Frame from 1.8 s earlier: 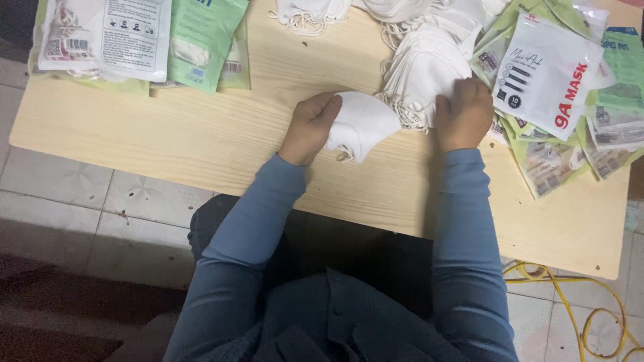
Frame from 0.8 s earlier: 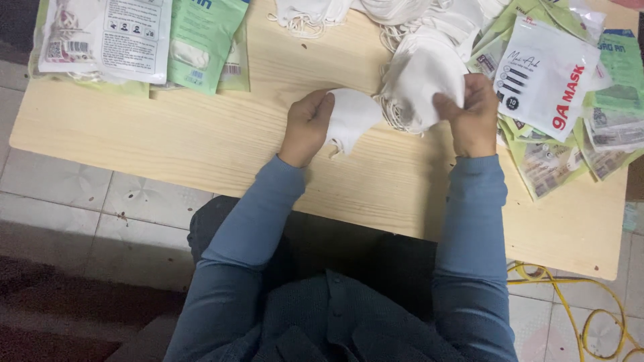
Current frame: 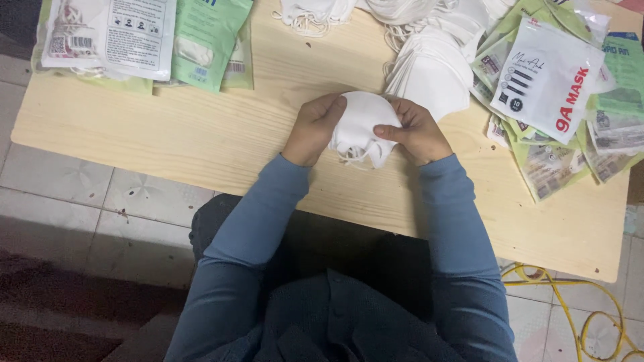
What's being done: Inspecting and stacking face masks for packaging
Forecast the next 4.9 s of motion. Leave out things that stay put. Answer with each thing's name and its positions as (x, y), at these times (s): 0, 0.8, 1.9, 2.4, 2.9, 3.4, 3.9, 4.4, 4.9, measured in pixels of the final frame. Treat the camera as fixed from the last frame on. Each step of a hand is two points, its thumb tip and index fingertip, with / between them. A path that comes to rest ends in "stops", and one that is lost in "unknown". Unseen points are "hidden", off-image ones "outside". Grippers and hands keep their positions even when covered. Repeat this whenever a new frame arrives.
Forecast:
white folded face mask: (437, 82) (434, 82) (368, 124) (366, 122) (365, 121) (365, 121) (360, 119) hidden hidden
white folded face mask: hidden hidden (431, 80) (431, 80) (431, 80) (430, 80) (432, 80) (374, 122) (367, 125)
right hand: (365, 125)/(375, 111) (440, 99)/(465, 78) (393, 105)/(397, 105) (435, 102)/(461, 80) (444, 100)/(457, 90) (447, 98)/(453, 96) (465, 83)/(469, 83) (399, 107)/(402, 106) (395, 107)/(395, 107)

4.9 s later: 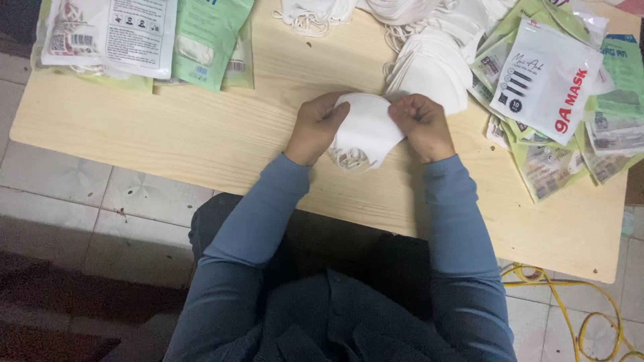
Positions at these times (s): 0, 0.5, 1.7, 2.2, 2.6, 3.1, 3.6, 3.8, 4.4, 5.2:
white folded face mask: (433, 80) (433, 80) (389, 118) (369, 125) (366, 124) hidden hidden hidden hidden hidden
white folded face mask: hidden hidden hidden (431, 78) (427, 85) (395, 118) (376, 126) (374, 123) (369, 125) hidden
white folded face mask: hidden hidden hidden hidden hidden hidden (432, 77) (432, 77) (429, 82) (379, 123)
left hand: (351, 100)/(355, 91) (344, 108)/(357, 93) (348, 92)/(353, 97) (348, 105)/(350, 108) (347, 105)/(350, 108) (346, 99)/(352, 106) (354, 106)/(358, 110) (350, 106)/(353, 113) (349, 106)/(352, 110) (349, 103)/(353, 107)
right hand: (395, 107)/(396, 107) (430, 104)/(458, 81) (416, 99)/(415, 95) (431, 98)/(459, 75) (453, 89)/(459, 83) (410, 100)/(414, 100) (390, 109)/(395, 109) (415, 95)/(416, 96) (453, 92)/(460, 89) (396, 110)/(401, 109)

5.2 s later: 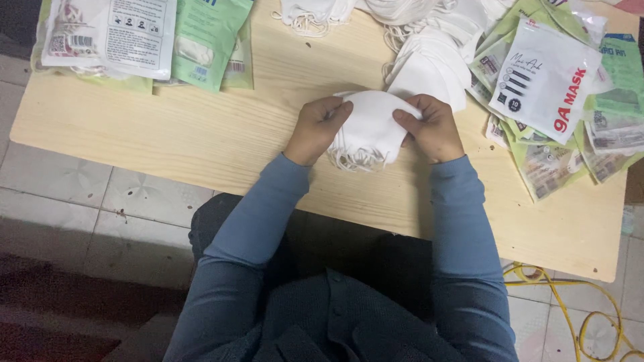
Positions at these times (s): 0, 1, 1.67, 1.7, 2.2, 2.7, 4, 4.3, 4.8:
white folded face mask: (377, 123) (375, 127) (366, 123) (364, 123) hidden hidden hidden hidden hidden
white folded face mask: (431, 75) (431, 75) (431, 77) (426, 80) (381, 119) (373, 121) hidden hidden hidden
white folded face mask: hidden hidden hidden hidden (436, 78) (436, 78) (379, 124) stops
left hand: (348, 103)/(352, 108) (352, 106)/(355, 112) (347, 106)/(350, 109) (346, 106)/(349, 109) (347, 98)/(351, 102) (347, 103)/(349, 105) (355, 104)/(358, 98) (351, 104)/(354, 97) (350, 100)/(353, 92)
right hand: (395, 110)/(399, 109) (433, 105)/(460, 84) (453, 86)/(466, 86) (447, 89)/(459, 88) (404, 115)/(410, 113) (441, 98)/(454, 87) (396, 110)/(403, 108) (428, 97)/(429, 97) (441, 103)/(469, 82)

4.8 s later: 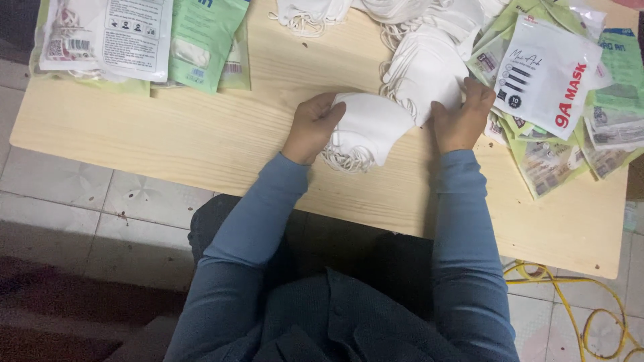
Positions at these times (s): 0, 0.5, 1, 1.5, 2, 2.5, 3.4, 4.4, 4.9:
small stack of white face masks: (365, 129) (360, 128) (361, 129) (364, 130) (363, 129) (362, 130) (359, 132) (353, 135) (364, 136)
white folded face mask: (432, 76) (435, 81) (382, 124) (375, 126) (372, 125) (369, 125) hidden hidden hidden
white folded face mask: hidden hidden (429, 73) (429, 73) (429, 73) (425, 79) (381, 127) hidden hidden
white folded face mask: hidden hidden hidden hidden hidden hidden (427, 69) (392, 123) (371, 130)
right hand: (439, 102)/(467, 81) (468, 86)/(475, 85) (408, 107)/(412, 104) (436, 95)/(443, 87) (439, 101)/(457, 87) (458, 91)/(465, 90) (405, 120)/(411, 113) (414, 115)/(419, 110) (410, 106)/(411, 101)

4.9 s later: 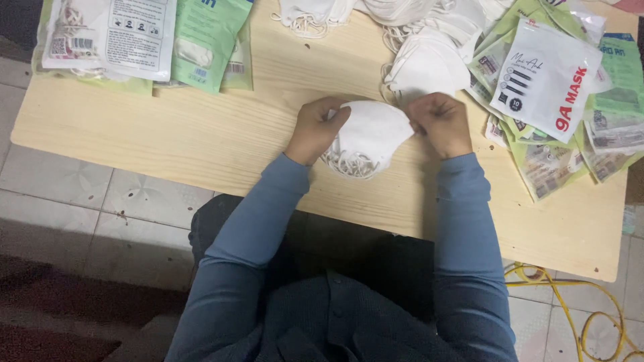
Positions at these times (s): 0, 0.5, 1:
small stack of white face masks: (365, 137) (361, 137) (353, 131)
white folded face mask: (430, 67) (423, 77) (398, 112)
left hand: (349, 108)/(350, 105) (342, 109)/(344, 107) (341, 96)/(349, 90)
right hand: (412, 107)/(413, 102) (446, 95)/(457, 89) (425, 98)/(426, 98)

